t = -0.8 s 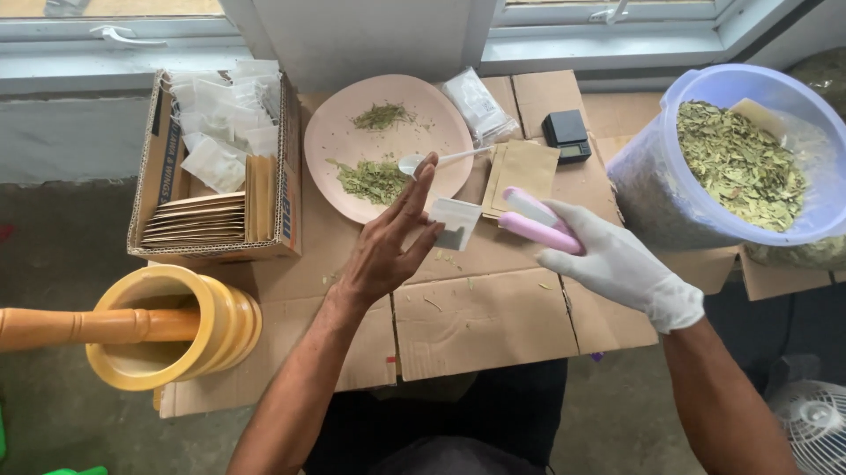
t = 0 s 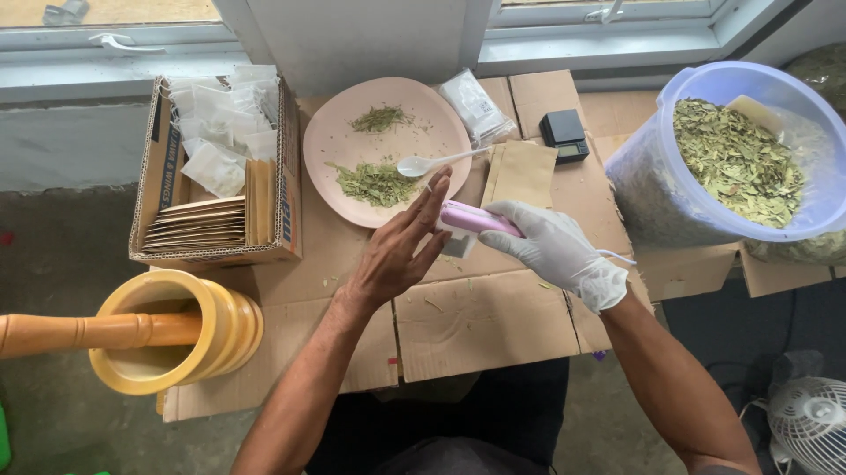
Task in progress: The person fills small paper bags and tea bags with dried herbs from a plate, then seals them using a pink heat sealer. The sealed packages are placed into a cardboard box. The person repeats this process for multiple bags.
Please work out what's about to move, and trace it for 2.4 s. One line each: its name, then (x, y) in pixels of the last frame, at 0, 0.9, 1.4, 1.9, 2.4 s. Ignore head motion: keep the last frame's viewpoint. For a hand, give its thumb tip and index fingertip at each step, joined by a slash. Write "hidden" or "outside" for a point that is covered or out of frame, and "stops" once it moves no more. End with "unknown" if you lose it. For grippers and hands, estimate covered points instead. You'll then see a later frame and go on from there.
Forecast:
pink heat sealer: (481, 220) (465, 219) (460, 210) (456, 204) (454, 205)
white tea bag with herbs: (456, 236) (441, 230) (435, 221) (433, 214) (431, 212)
left hand: (452, 230)/(454, 178) (433, 227)/(433, 171) (428, 214)/(426, 157) (424, 211)/(416, 151) (428, 212)/(414, 154)
right hand: (480, 239)/(481, 210) (463, 231)/(463, 207) (455, 223)/(457, 198) stops

